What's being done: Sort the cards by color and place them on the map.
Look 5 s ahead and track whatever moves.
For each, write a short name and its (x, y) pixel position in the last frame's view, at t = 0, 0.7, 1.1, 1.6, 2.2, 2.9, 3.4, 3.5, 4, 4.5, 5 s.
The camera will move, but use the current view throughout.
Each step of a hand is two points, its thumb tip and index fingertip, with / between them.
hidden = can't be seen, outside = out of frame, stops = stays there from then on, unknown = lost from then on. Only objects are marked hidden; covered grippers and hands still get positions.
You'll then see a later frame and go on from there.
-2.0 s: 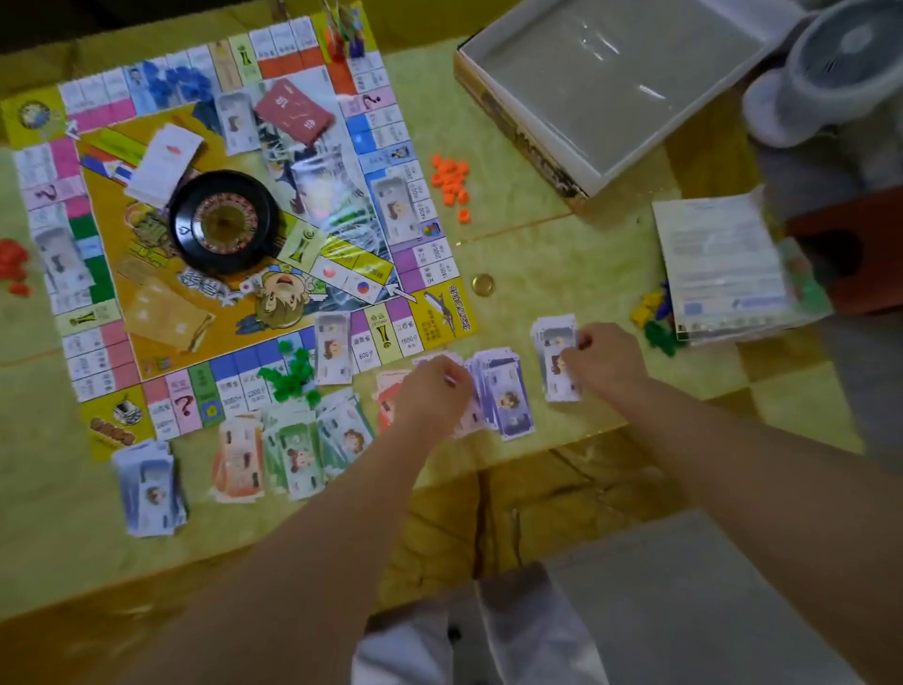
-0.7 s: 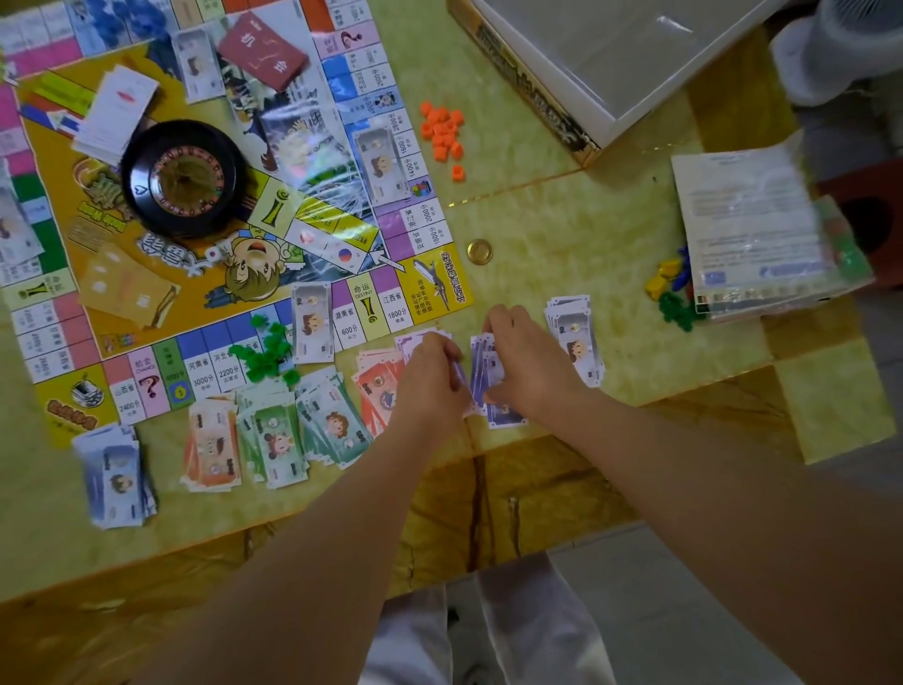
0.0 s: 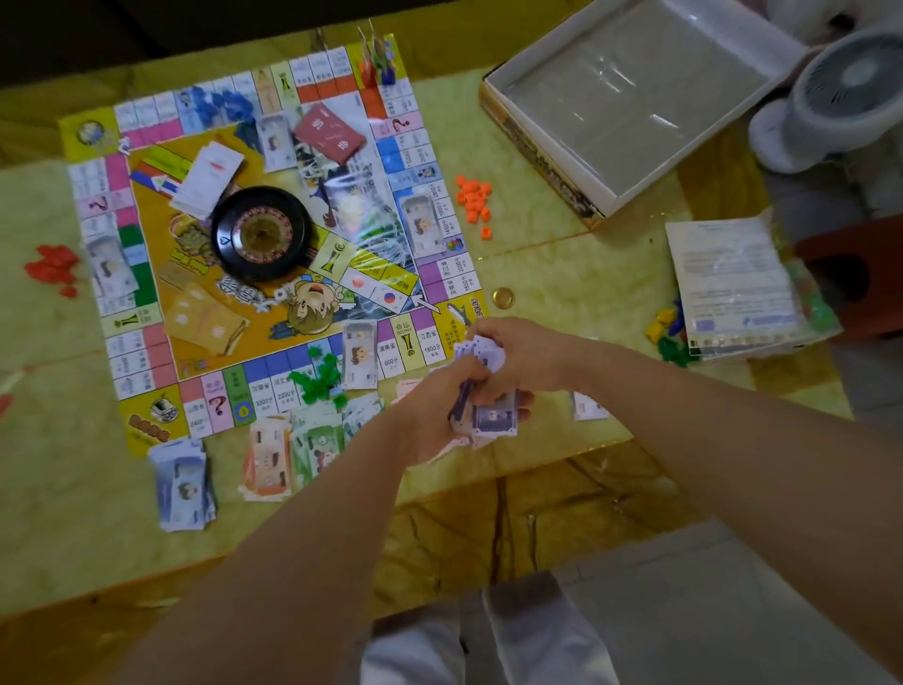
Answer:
stack of blue-violet play money: (487, 384) (291, 356) (292, 337) (328, 257) (356, 233) (213, 174) (205, 169) (193, 167) (59, 293) (68, 334) (176, 272)
blue-violet play banknote: hidden hidden hidden (370, 248) (410, 211) (412, 216) stops
blue-violet play banknote: hidden hidden hidden hidden hidden hidden hidden hidden (118, 241) (127, 268) (115, 267)
left hand: (487, 369)/(508, 371) (305, 344)/(295, 363) (299, 327)/(295, 338) (343, 251)/(347, 270) (357, 219)/(345, 240) (224, 172)/(234, 175) (212, 154)/(214, 169) (205, 157)/(199, 165) (67, 292)/(78, 273) (69, 330)/(78, 310) (202, 295)/(207, 298)
right hand: (477, 403)/(472, 364) (364, 338)/(381, 345) (370, 335)/(388, 322) (370, 253)/(382, 263) (387, 210)/(400, 204) (268, 139)/(276, 146) (227, 130)/(249, 136) (201, 160)/(219, 162) (121, 243)/(136, 250) (131, 268)/(136, 256) (143, 273)/(180, 274)

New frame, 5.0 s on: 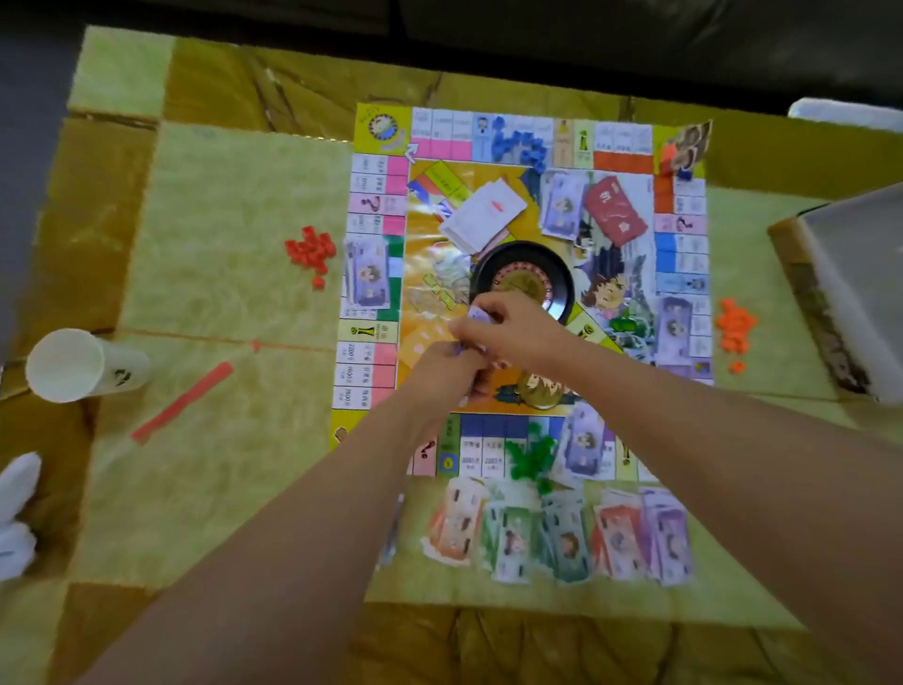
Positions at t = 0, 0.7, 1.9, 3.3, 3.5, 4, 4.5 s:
stack of blue-violet play money: (474, 328) (741, 503) (750, 538) (744, 523) (753, 515) (740, 497) (741, 489)
stack of grey-white play money: (790, 548) (790, 548) (772, 542) (786, 535) (769, 518) (765, 502) (746, 490)
left hand: (483, 356)/(495, 365) (721, 516)/(743, 543) (736, 526)/(731, 531) (728, 512)/(733, 517) (741, 515)/(749, 513) (723, 494)/(733, 489) (720, 491)/(706, 474)
right hand: (448, 320)/(485, 335) (725, 501)/(712, 492) (774, 543)/(824, 540) (774, 526)/(774, 509) (765, 513)/(748, 487) (770, 509)/(759, 479) (749, 460)/(718, 452)

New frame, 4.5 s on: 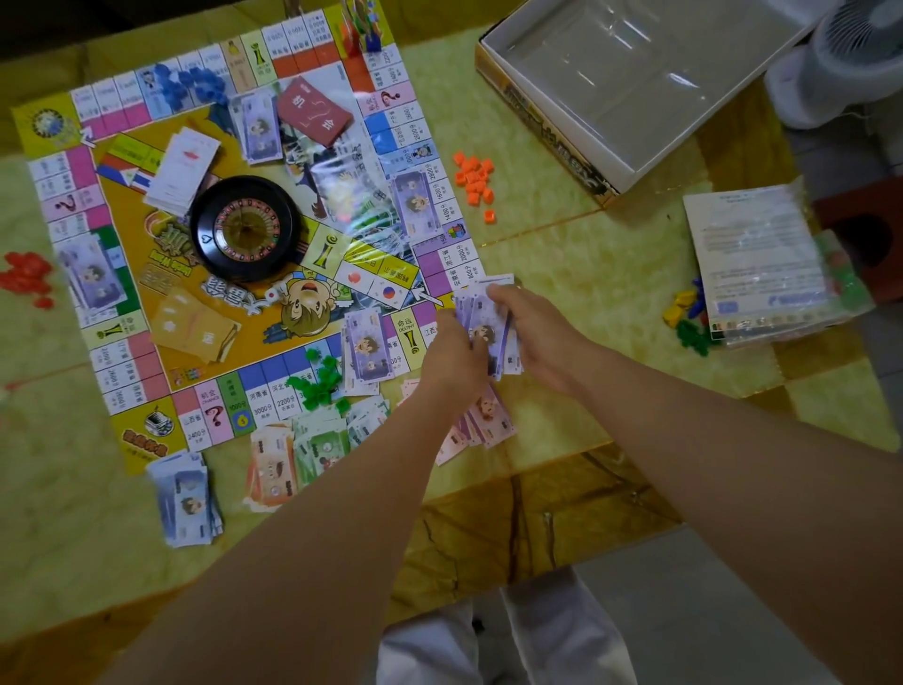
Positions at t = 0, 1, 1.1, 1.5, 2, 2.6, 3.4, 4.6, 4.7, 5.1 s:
stack of blue-violet play money: (484, 325) (361, 255) (358, 234) (359, 214) (339, 210) stops
stack of grey-white play money: (505, 325) (341, 238) (337, 217) (339, 198) (316, 193) hidden hidden hidden hidden hidden
stack of pink-purple play money: (485, 415) (485, 415) (485, 415) (485, 415) (485, 415) (473, 389) (461, 389) (445, 365) (433, 363) (414, 357)
left hand: (477, 335)/(469, 326) (329, 301)/(334, 303) (319, 300)/(324, 296) (322, 292)/(324, 289) (324, 303)/(322, 293) (428, 428)/(443, 401) (428, 419)/(436, 401) (447, 373)/(456, 379) (440, 373)/(451, 375) (436, 384)/(444, 374)
right hand: (487, 295)/(473, 301) (367, 258)/(382, 244) (362, 237)/(373, 223) (373, 210)/(376, 196) (364, 228)/(356, 226) (463, 404)/(494, 362) (452, 404)/(467, 360) (443, 357)/(437, 349) (432, 352)/(429, 343) (430, 348)/(429, 339)

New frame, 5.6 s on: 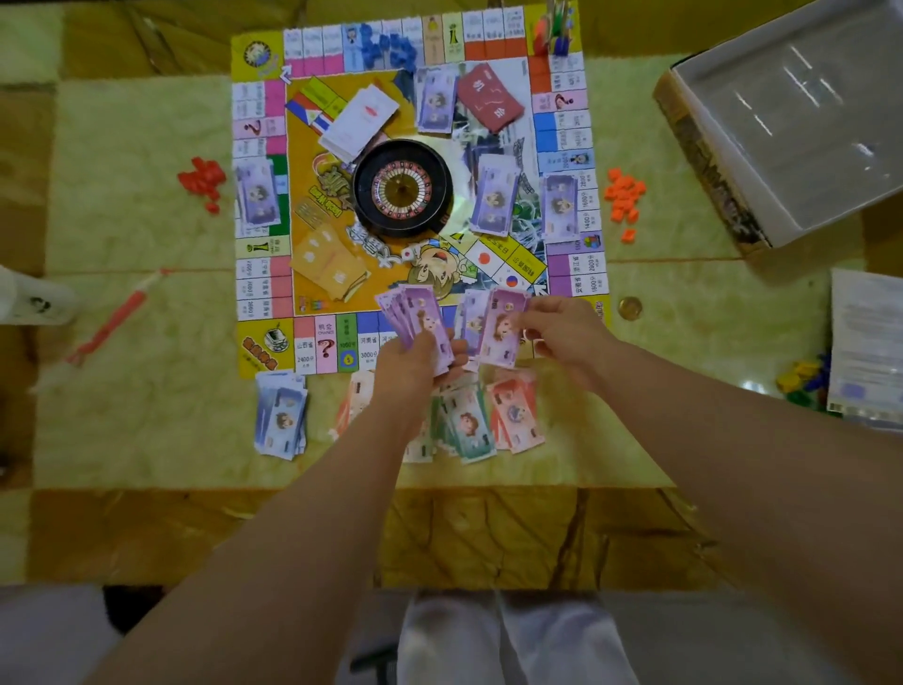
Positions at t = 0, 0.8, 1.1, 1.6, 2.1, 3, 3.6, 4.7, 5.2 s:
stack of pink-purple play money: (419, 325) (448, 258) (472, 219) (490, 174) (435, 109) (319, 120) (180, 213) (398, 217) (499, 212)
pink-purple play banknote: (502, 328) (480, 322) stops
pink-purple play banknote: hidden (481, 267) (538, 223) (562, 209) stops
pink-purple play banknote: hidden hidden hidden hidden (484, 131) (445, 113) stops
pink-purple play banknote: hidden hidden hidden hidden hidden (354, 127) (267, 196) stops
left hand: (427, 337)/(451, 338) (480, 278)/(481, 272) (482, 229)/(495, 235) (505, 196)/(499, 205) (454, 129)/(467, 132) (354, 121)/(353, 134) (202, 213)/(225, 222) (387, 182)/(431, 202) (490, 167)/(525, 205)
right hand: (509, 323)/(509, 315) (480, 253)/(491, 270) (543, 210)/(547, 225) (562, 191)/(592, 172) (492, 114)/(496, 127) (349, 112)/(356, 121) (263, 181)/(272, 172) (365, 253)/(383, 172) (478, 239)/(477, 191)

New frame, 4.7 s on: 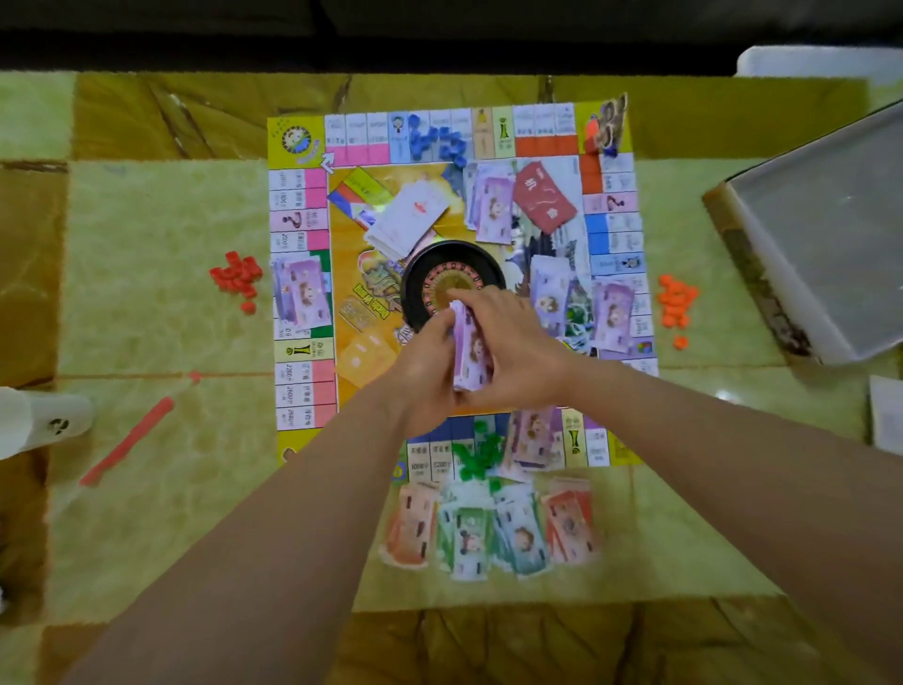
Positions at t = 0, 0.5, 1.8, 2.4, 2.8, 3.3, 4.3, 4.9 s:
stack of pink-purple play money: (470, 346) (570, 341) (554, 286) (551, 299) stops
stack of red play money: (570, 521) (570, 521) (570, 521) (570, 521) (562, 524) (558, 532) (595, 533) (544, 535)
left hand: (458, 309)/(500, 326) (566, 297)/(597, 333) (563, 330)/(561, 312) (544, 536)/(532, 531) (519, 546)/(518, 544) (520, 547)/(516, 540) (547, 527)/(542, 537) (547, 531)/(547, 534)
right hand: (446, 399)/(450, 293) (558, 378)/(544, 310) (582, 295)/(573, 291) (579, 481)/(578, 477) (555, 531)/(579, 475) (554, 535)/(575, 483) (588, 552)/(601, 492) (564, 557)/(565, 484)

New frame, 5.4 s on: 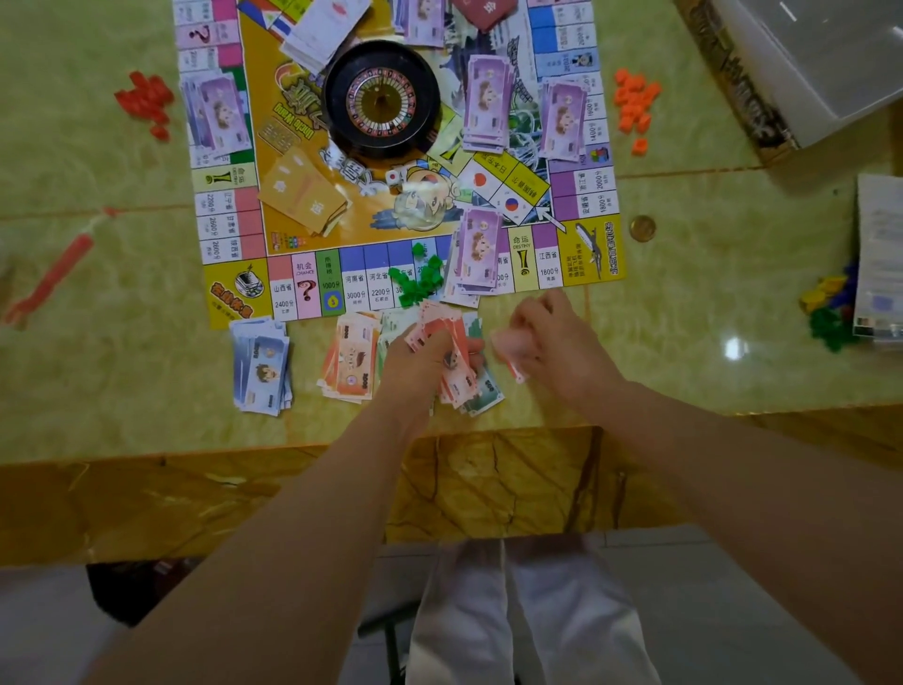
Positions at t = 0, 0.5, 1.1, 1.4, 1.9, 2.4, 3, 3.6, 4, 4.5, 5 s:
stack of red play money: (449, 353) (436, 318) (429, 280) (479, 208) (491, 133) (456, 53) (338, 9) (204, 52) (153, 142) (252, 123) (414, 132)
red play banknote: (514, 350) (505, 250) (478, 250) (485, 256) stops
red play banknote: hidden hidden hidden (496, 210) (571, 130) hidden hidden hidden hidden (568, 108) (568, 108)
red play banknote: hidden hidden hidden hidden hidden (479, 56) (426, 12) outside stops
red play banknote: hidden hidden hidden hidden hidden hidden hidden (253, 38) (235, 117) (218, 107) (218, 107)
left hand: (456, 339)/(463, 337) (440, 316)/(451, 300) (445, 272)/(436, 266) (500, 214)/(491, 219) (491, 135)/(478, 135) (476, 41)/(462, 66) (353, 9)/(342, 8) (213, 28)/(233, 71) (132, 115)/(171, 154) (259, 120)/(276, 118) (410, 89)/(455, 122)
right hand: (516, 358)/(514, 323) (496, 275)/(522, 219) (469, 236)/(481, 228) (506, 213)/(522, 217) (573, 120)/(599, 111) (481, 55)/(498, 59) (436, 11)/(446, 2) (252, 34)/(266, 34) (240, 113)/(244, 80) (244, 84)/(240, 97) (423, 86)/(406, 90)

